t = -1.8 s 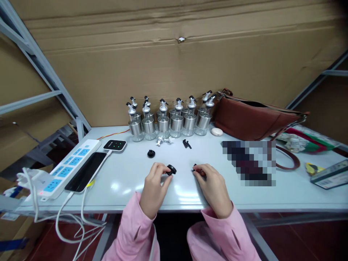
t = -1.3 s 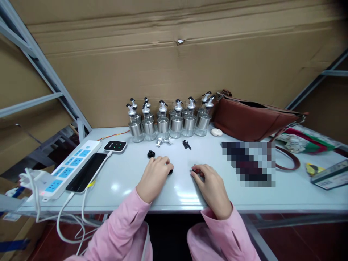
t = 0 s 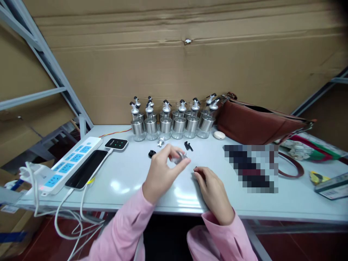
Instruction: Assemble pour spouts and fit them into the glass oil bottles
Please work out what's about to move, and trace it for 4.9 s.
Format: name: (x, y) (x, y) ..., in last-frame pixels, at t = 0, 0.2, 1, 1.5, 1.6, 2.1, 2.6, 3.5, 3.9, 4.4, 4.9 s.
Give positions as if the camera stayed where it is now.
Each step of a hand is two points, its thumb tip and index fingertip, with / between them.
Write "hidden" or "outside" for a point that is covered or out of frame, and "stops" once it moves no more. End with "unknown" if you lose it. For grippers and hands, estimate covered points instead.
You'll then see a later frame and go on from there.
silver pour spout body: (180, 156) (175, 173) (176, 175) (174, 173) (173, 173) (179, 175) (180, 177) (180, 176) (179, 176) (177, 174) (183, 170)
small black spout tip: (195, 170) (189, 173) (185, 171) (182, 170) (184, 171) (186, 171) (188, 171) (186, 170) (184, 170) (182, 167) (190, 164)
left hand: (187, 159)/(177, 161) (173, 172)/(167, 175) (182, 182)/(171, 177) (176, 182)/(176, 179) (176, 183)/(176, 176) (185, 194)/(180, 181) (186, 194)/(180, 179) (187, 193)/(181, 168) (184, 192)/(178, 169) (181, 185)/(178, 166) (168, 176)/(169, 161)
right hand: (197, 172)/(194, 173) (193, 172)/(189, 170) (185, 174)/(186, 173) (183, 173)/(184, 170) (185, 173)/(186, 170) (188, 173)/(189, 173) (188, 173)/(189, 172) (187, 173)/(187, 171) (187, 174)/(185, 171) (176, 183)/(183, 168) (182, 177)/(191, 165)

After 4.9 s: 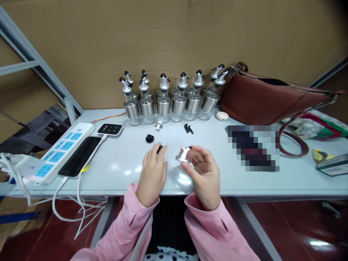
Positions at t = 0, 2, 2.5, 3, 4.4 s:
black ribbed stopper: (159, 149) hidden hidden hidden (153, 161)
silver pour spout body: (183, 155) (193, 155) (191, 156) (193, 159) (201, 152)
right hand: (181, 162)/(191, 149) (198, 154)/(198, 146) (194, 156)/(195, 147) (199, 156)/(195, 148) (208, 151)/(203, 146)

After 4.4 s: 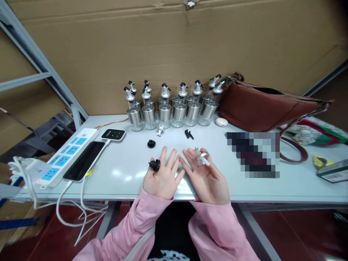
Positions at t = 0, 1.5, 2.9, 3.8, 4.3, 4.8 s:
black ribbed stopper: (155, 165) (161, 166) (155, 170) (172, 179) (190, 164) (187, 163)
silver pour spout body: (201, 157) (200, 150) (206, 158) (191, 178) (204, 169) (201, 168)
left hand: (153, 155)/(164, 146) (160, 154)/(165, 157) (153, 156)/(168, 145) (163, 158)/(163, 147) (159, 165)/(149, 172) (166, 176)/(147, 178)
right hand: (207, 156)/(202, 151) (230, 157)/(201, 144) (215, 155)/(202, 149) (170, 190)/(188, 176) (190, 166)/(204, 164) (186, 166)/(200, 164)

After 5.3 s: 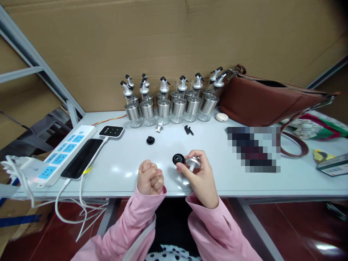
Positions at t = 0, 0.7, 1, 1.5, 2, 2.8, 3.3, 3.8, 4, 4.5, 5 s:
black ribbed stopper: (178, 160) (183, 157) (182, 156) (183, 156) (177, 163) (182, 168) (180, 167) (183, 168) (185, 168) (184, 169) (181, 168)
silver pour spout body: (192, 162) (198, 161) (197, 161) (198, 161) (193, 167) (195, 164) (189, 163) (188, 164) (187, 163) (187, 164) (184, 164)
left hand: (160, 170)/(144, 175) (126, 152)/(148, 136) (128, 152)/(150, 135) (177, 169)/(176, 155) (176, 167)/(173, 161) (176, 168)/(171, 171) (175, 168)/(169, 169) (177, 170)/(169, 172) (181, 175)/(171, 176) (179, 174)/(171, 178) (179, 172)/(170, 176)
right hand: (177, 164)/(188, 159) (182, 160)/(192, 156) (182, 159)/(192, 156) (182, 160)/(190, 156) (178, 166)/(184, 162) (191, 170)/(197, 160) (180, 175)/(189, 158) (174, 176)/(182, 157) (175, 176)/(180, 150) (175, 177)/(177, 153) (176, 175)/(175, 155)

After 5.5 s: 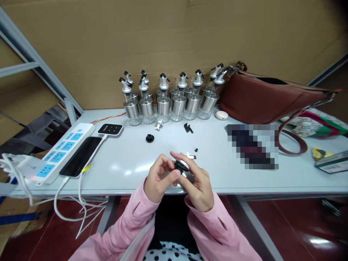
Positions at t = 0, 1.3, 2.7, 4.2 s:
black ribbed stopper: (181, 167) (176, 168) (179, 168) (166, 168)
silver pour spout body: (183, 162) (175, 159) (178, 160) (168, 163)
small black spout tip: hidden hidden (174, 148) (169, 153)
left hand: (179, 171)/(171, 171) (175, 173)/(175, 164) (176, 171)/(179, 162) (165, 172)/(167, 149)
right hand: (176, 173)/(172, 154) (178, 174)/(177, 159) (184, 168)/(179, 159) (185, 143)/(188, 130)

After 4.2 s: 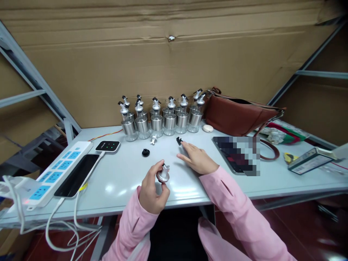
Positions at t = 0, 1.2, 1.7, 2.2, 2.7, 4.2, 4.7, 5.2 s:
black spout lever cap: (181, 141) (185, 142) (182, 148) (169, 156) (172, 162) (166, 169) (164, 168) (164, 167)
left hand: (161, 183)/(162, 162) (163, 182)/(170, 167) (164, 179)/(169, 163) (165, 178)/(165, 158) (165, 178)/(166, 157) (173, 183)/(160, 164) (172, 181)/(155, 157) (166, 181)/(157, 160)
right hand: (178, 155)/(181, 143) (191, 144)/(186, 138) (183, 145)/(188, 146) (177, 152)/(174, 154) (178, 165)/(178, 167) (168, 182)/(170, 175) (169, 182)/(166, 173) (171, 186)/(164, 177)

